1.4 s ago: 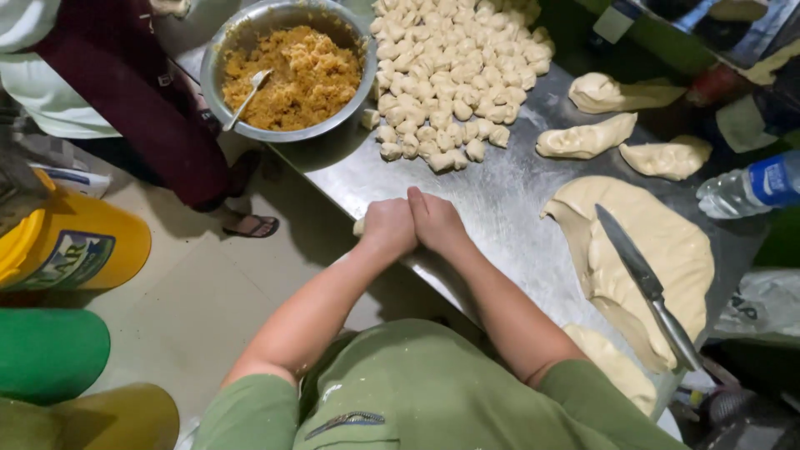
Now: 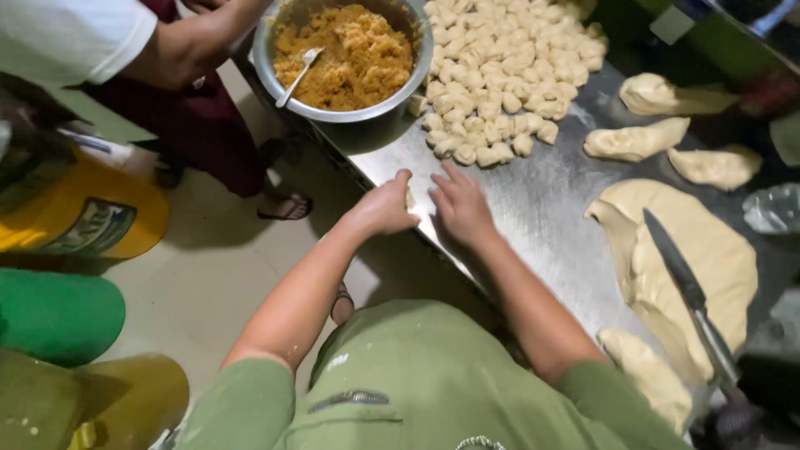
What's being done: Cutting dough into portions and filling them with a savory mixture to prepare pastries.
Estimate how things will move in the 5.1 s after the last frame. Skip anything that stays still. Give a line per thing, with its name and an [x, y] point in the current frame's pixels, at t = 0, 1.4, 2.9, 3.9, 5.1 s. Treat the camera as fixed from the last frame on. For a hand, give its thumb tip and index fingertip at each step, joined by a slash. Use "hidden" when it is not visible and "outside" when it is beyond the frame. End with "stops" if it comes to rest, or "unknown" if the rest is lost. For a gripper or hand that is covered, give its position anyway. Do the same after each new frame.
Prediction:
long dough strip: [648, 378] [648, 378] [648, 378] [516, 259] [531, 269]
left hand: [419, 221]/[408, 176] [422, 213]/[417, 219] [344, 190]/[342, 217] [455, 280]/[458, 277] [485, 246]/[486, 249]
right hand: [434, 189]/[433, 176] [414, 191]/[418, 213] [407, 208]/[413, 179] [505, 217]/[527, 199] [580, 303]/[586, 296]

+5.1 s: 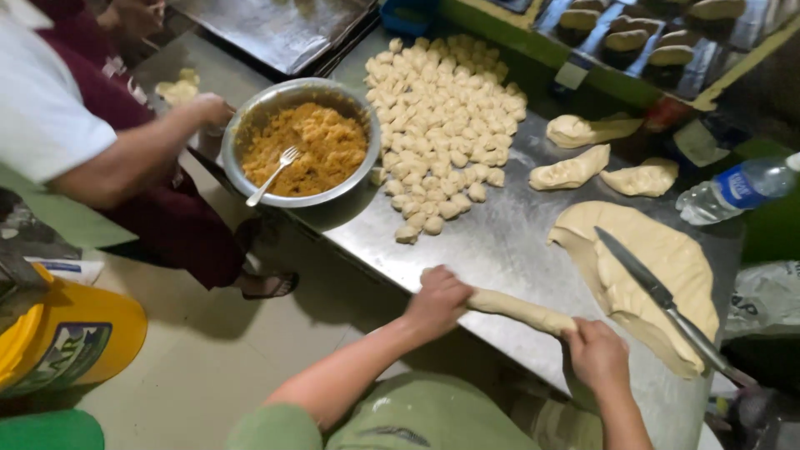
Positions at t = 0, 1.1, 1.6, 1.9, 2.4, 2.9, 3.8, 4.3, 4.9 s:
long dough strip: [512, 309] [463, 287] [480, 288] [466, 279] [459, 280] [503, 288] [475, 289] [472, 298] [513, 303]
left hand: [464, 299]/[465, 301] [503, 265]/[507, 264] [482, 250]/[463, 241] [476, 252]/[474, 241] [458, 238]/[450, 231] [481, 273]/[486, 274] [483, 294]/[482, 291] [476, 300]/[476, 301] [511, 303]/[511, 302]
right hand: [567, 331]/[572, 323] [504, 255]/[502, 259] [522, 224]/[528, 197] [478, 258]/[470, 245] [456, 275]/[474, 274] [508, 269]/[512, 267] [495, 295]/[495, 288] [496, 313]/[494, 305] [517, 301]/[521, 294]

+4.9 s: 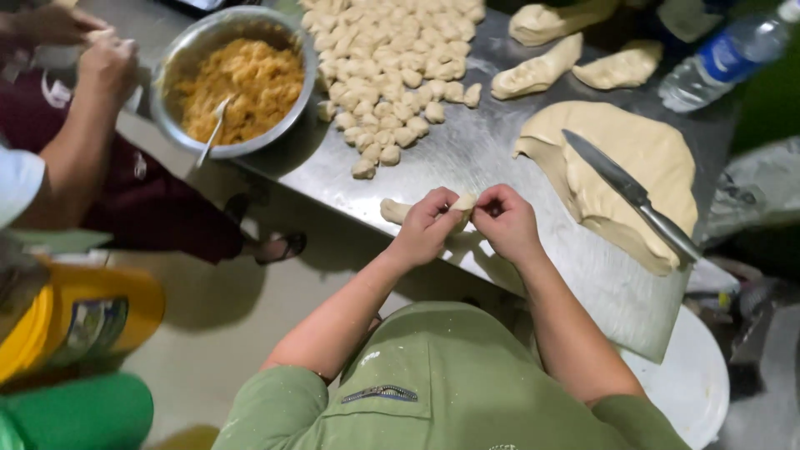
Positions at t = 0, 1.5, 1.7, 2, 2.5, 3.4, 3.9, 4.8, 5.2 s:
long dough strip: [452, 209] [420, 210] [423, 219] [422, 219] [418, 222] [425, 206] [410, 203] [406, 200] [411, 189]
left hand: [461, 212]/[462, 212] [401, 198]/[401, 194] [401, 209]/[401, 204] [392, 222]/[393, 217] [389, 218]/[391, 210] [504, 200]/[493, 193] [469, 165]/[449, 179] [458, 157]/[456, 155] [446, 134]/[424, 125]

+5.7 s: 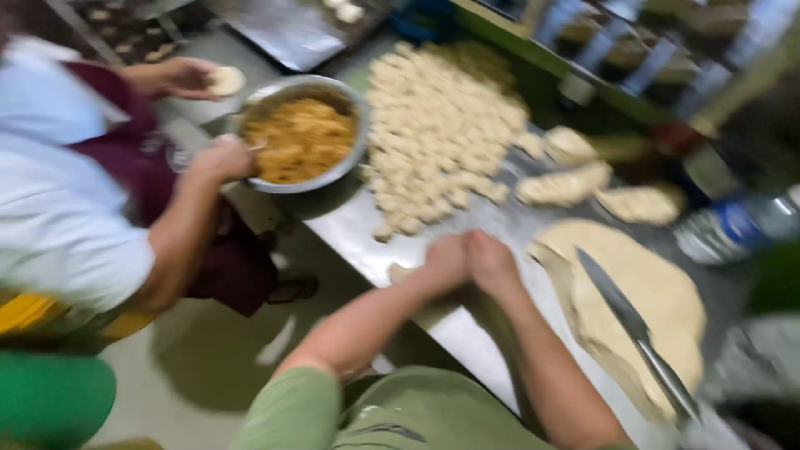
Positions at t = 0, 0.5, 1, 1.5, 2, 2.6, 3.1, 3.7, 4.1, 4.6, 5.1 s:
long dough strip: [419, 281] [422, 250] [436, 241] [451, 232] [415, 242] [415, 223] [399, 217] [397, 272] [417, 242] [451, 262] [448, 212]
left hand: [476, 252]/[474, 245] [466, 242]/[468, 202] [472, 231]/[465, 242] [472, 239]/[461, 195] [468, 225]/[460, 238] [444, 229]/[459, 202] [446, 213]/[441, 215] [413, 288]/[424, 277] [420, 261]/[429, 223] [447, 263]/[443, 259] [454, 219]/[438, 214]
right hand: [471, 231]/[472, 228] [532, 179]/[522, 184] [453, 207]/[465, 237] [482, 198]/[476, 187] [457, 206]/[464, 233] [451, 195]/[458, 188] [438, 233]/[444, 244] [447, 254]/[448, 237] [421, 253]/[418, 236] [454, 264]/[455, 247] [417, 263]/[413, 262]

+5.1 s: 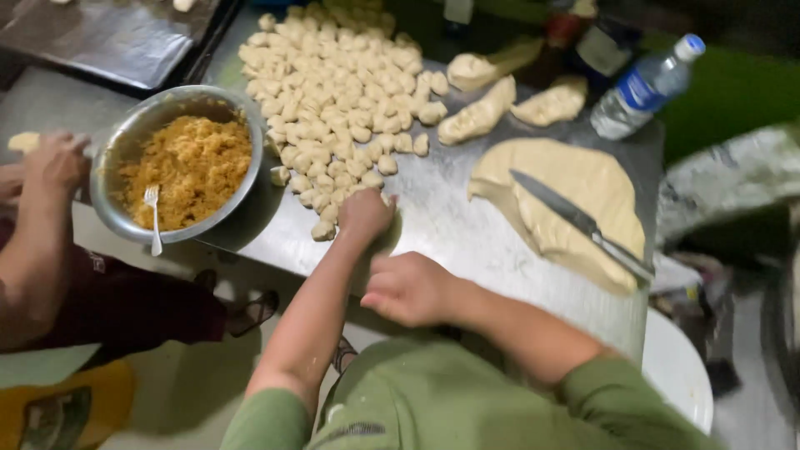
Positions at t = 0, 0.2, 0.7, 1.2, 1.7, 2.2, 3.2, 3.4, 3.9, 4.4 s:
long dough strip: [385, 202] [395, 216] [378, 209] [359, 202] [371, 193] [382, 185] hidden hidden hidden hidden
thick dough strip: [478, 112] [478, 112] [478, 112] [478, 112] [478, 112] [478, 112] [478, 112] [482, 119] [440, 116] [426, 295]
left hand: [393, 208]/[376, 207] [409, 218]/[388, 191] [402, 220]/[397, 227] [362, 203]/[365, 161] [402, 193]/[398, 204] [384, 191]/[370, 156] [328, 146]/[326, 172] [328, 187]/[332, 210] [424, 200]/[380, 178] [403, 288]/[385, 257]
right hand: [374, 272]/[371, 271] [409, 170]/[416, 141] [378, 205]/[398, 224] [383, 140]/[393, 111] [389, 178]/[400, 196] [395, 158]/[388, 150] [427, 61]/[475, 35] [496, 92]/[516, 94] [453, 126]/[480, 82] [456, 308]/[479, 285]

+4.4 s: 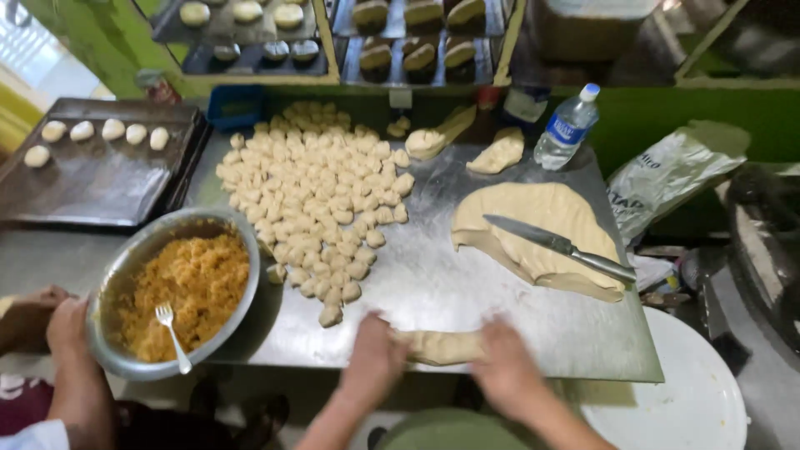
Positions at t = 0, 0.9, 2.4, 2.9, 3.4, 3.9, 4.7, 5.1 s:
thick dough strip: [440, 346] [447, 343] [385, 312] [391, 326] [397, 321] [383, 323] [380, 337] [373, 320]
left hand: [417, 345]/[393, 320] [482, 366]/[479, 342] [405, 268]/[391, 232] [389, 252]/[388, 256] [417, 271]/[403, 254] [386, 256]/[378, 262] [390, 265]/[390, 281] [403, 265]/[368, 252]
right hand: [471, 351]/[484, 323] [515, 339]/[510, 326] [389, 255]/[387, 251] [428, 292]/[420, 301] [393, 257]/[391, 258] [391, 273]/[392, 270] [389, 271]/[393, 281] [404, 150]/[427, 120]

